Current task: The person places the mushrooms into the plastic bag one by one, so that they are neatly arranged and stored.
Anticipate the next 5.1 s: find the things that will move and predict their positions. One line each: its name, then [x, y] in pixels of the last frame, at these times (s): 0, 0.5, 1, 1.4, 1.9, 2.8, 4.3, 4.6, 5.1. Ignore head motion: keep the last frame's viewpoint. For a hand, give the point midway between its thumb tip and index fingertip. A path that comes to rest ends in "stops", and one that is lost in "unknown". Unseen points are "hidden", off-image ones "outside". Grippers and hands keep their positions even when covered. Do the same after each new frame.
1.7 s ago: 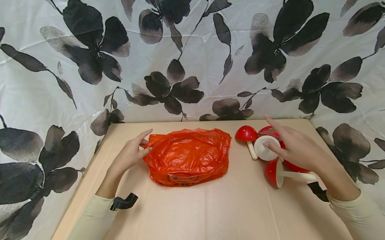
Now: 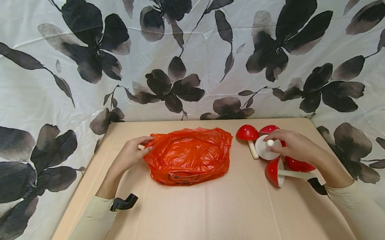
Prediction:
red toy mushroom with white stem: [268, 147] [270, 146] [262, 145] [252, 152] [251, 153] [244, 146] [231, 118] [226, 120] [223, 121]
right hand: [267, 148] [277, 145] [272, 143] [263, 151] [264, 152] [259, 148] [233, 129] [228, 127] [224, 128]

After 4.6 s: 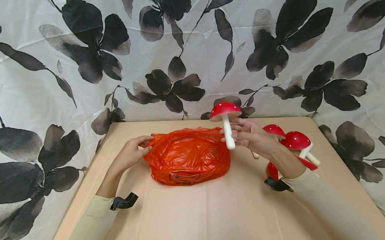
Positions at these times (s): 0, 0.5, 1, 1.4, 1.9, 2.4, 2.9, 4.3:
red toy mushroom with white stem: [226, 120] [223, 122] [206, 128] [192, 135] [179, 137] [174, 144] [165, 144] [165, 149]
right hand: [229, 127] [224, 128] [207, 134] [192, 139] [180, 142] [174, 150] [165, 151] [168, 157]

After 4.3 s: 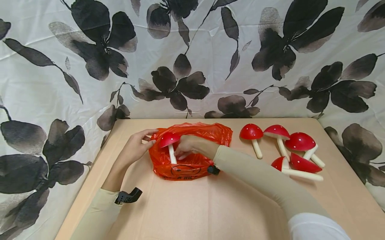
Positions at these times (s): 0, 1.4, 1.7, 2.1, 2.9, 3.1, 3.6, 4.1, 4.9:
right hand: [173, 153] [181, 145] [185, 144] [189, 142] [210, 137] [215, 136] [235, 136] [248, 138] [254, 144]

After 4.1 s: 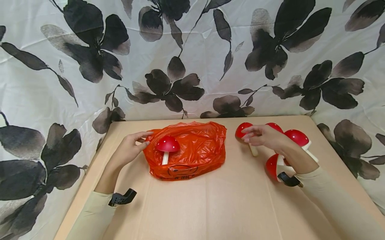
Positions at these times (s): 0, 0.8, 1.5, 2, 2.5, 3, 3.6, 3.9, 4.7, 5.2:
red toy mushroom with white stem: [247, 136] [247, 136] [242, 135] [241, 133] [242, 130] [239, 129] [242, 126] [240, 120] [224, 120] [217, 121]
red toy mushroom with white stem: [274, 129] [274, 129] [274, 129] [274, 129] [274, 129] [274, 129] [274, 129] [266, 135] [252, 148] [250, 164]
right hand: [244, 137] [250, 143] [248, 145] [248, 146] [248, 139] [248, 135] [246, 134] [245, 132] [231, 129] [220, 129]

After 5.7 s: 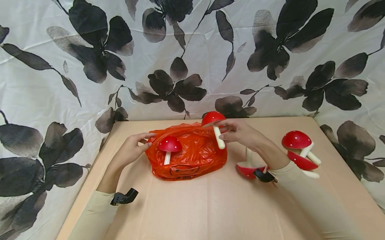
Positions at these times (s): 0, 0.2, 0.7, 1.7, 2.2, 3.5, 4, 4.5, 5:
red toy mushroom with white stem: [215, 126] [211, 127] [200, 131] [190, 137] [188, 139] stops
right hand: [216, 132] [212, 133] [200, 137] [187, 143] [184, 144] [186, 146] [197, 146] [212, 148] [230, 147]

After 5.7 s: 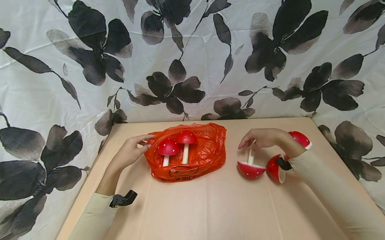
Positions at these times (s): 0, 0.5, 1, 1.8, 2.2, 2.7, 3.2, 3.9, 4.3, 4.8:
red toy mushroom with white stem: [251, 165] [251, 165] [250, 165] [251, 166] [242, 159] [228, 139] [229, 125] [223, 123] [213, 127] [205, 132]
right hand: [245, 152] [249, 152] [252, 156] [254, 157] [251, 154] [236, 146] [230, 135] [221, 129] [211, 129] [204, 134]

